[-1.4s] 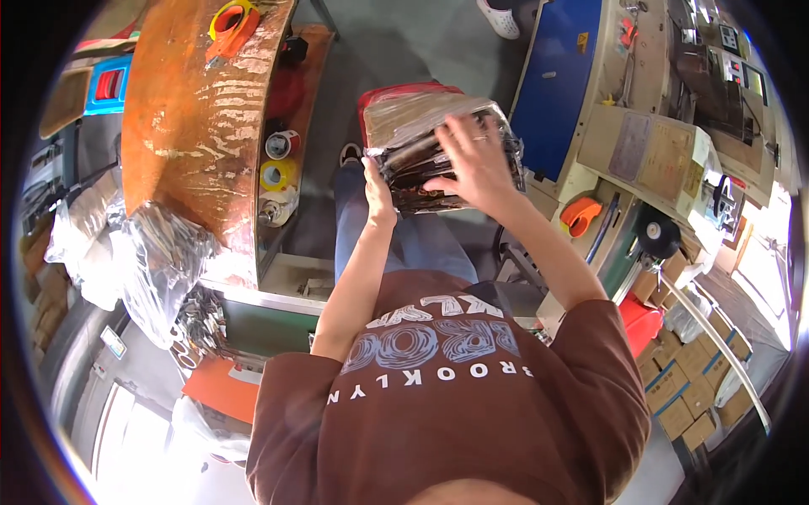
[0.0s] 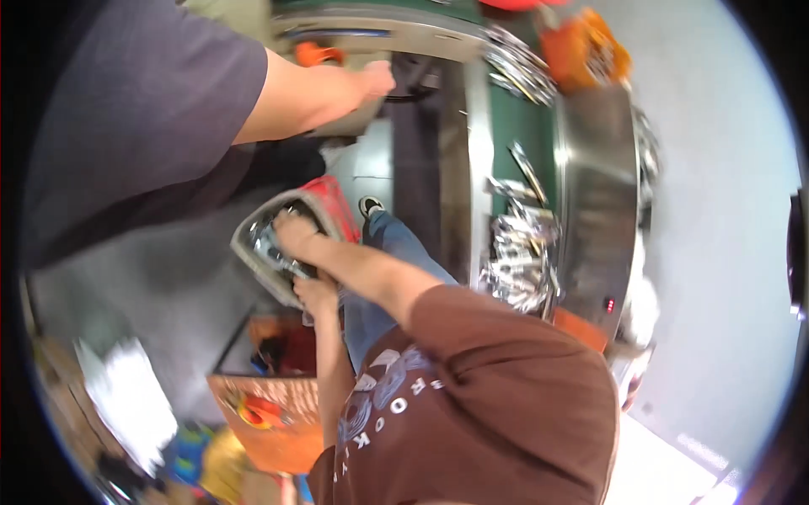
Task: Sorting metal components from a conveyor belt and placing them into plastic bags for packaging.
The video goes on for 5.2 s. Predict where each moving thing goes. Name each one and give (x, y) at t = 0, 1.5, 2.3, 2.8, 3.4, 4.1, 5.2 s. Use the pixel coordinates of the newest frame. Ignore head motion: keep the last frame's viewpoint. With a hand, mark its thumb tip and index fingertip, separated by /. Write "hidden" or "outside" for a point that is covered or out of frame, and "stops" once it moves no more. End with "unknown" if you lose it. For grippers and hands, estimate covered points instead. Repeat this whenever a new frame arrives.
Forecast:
bunch of wrapped utensil packets with orange print: (508, 402) (508, 402) (508, 402) (510, 390) (495, 385) (521, 286) (519, 300)
bunch of black and clear utensil packets: (521, 252) (521, 257) (537, 160) (524, 151) stops
left hand: (324, 276)/(295, 279) (552, 279)/(556, 277) (520, 129)/(527, 109) (541, 231)/(549, 221) (513, 382)/(513, 359) (558, 292)/(548, 258) (538, 299)/(540, 259)
right hand: (285, 245)/(282, 234) (510, 310)/(513, 320) (538, 146)/(539, 159) (531, 393)/(530, 406) (511, 391)/(494, 399) (546, 319)/(533, 315) (566, 364)/(567, 364)

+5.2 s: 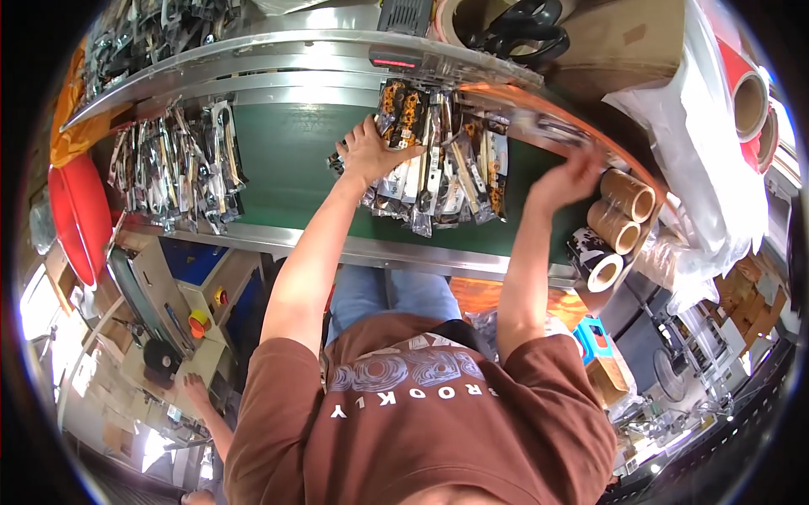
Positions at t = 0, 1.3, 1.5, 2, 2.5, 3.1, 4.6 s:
bunch of wrapped utensil packets with orange print: (430, 158) (376, 174) (331, 215) (278, 390) (291, 443) (317, 395) (333, 433)
left hand: (421, 155)/(365, 117) (397, 135)/(398, 125) (359, 157)/(350, 147) (274, 323)/(273, 305) (284, 414)/(287, 411) (293, 365)/(307, 368) (342, 377)/(349, 369)
right hand: (580, 155)/(585, 147) (421, 119)/(418, 122) (383, 132)/(380, 142) (270, 295)/(281, 288) (275, 408)/(272, 396) (288, 353)/(288, 327) (314, 394)/(316, 390)

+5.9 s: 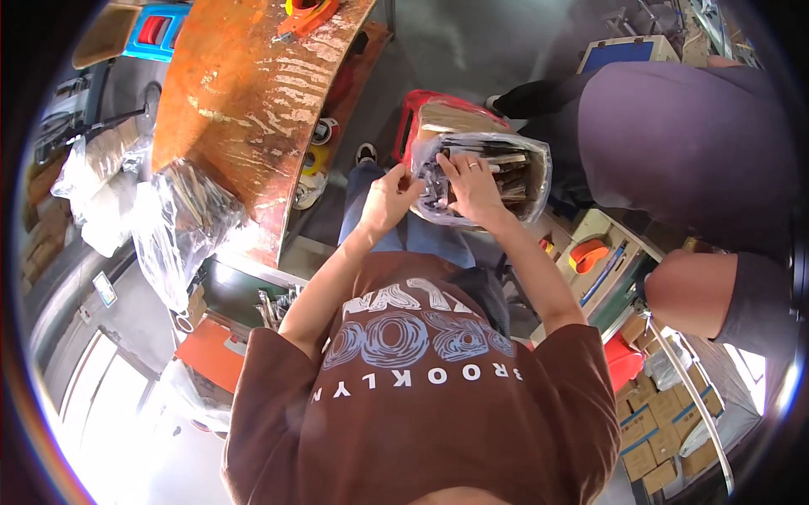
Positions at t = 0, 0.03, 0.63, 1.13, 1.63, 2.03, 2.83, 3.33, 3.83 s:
bunch of wrapped utensil packets with orange print: (480, 179) (480, 180) (499, 182) (472, 177) (483, 163) (483, 163) (220, 230) (72, 307) (160, 158)
clear plastic bag: (483, 179) (483, 179) (483, 179) (481, 180) (479, 171) (477, 155) (451, 161) (99, 277) (176, 133)
left hand: (419, 182)/(410, 185) (419, 181)/(410, 185) (478, 196)/(468, 130) (443, 152)/(424, 125) (425, 140)/(425, 155) (413, 133)/(414, 143) (376, 158)/(374, 164) (135, 343)/(141, 328) (179, 136)/(155, 127)
right hand: (452, 201)/(445, 161) (452, 200)/(446, 162) (537, 181)/(550, 168) (523, 171)/(516, 169) (493, 218)/(495, 210) (472, 159)/(473, 153) (496, 143)/(494, 138) (86, 194)/(86, 188) (132, 148)/(130, 147)

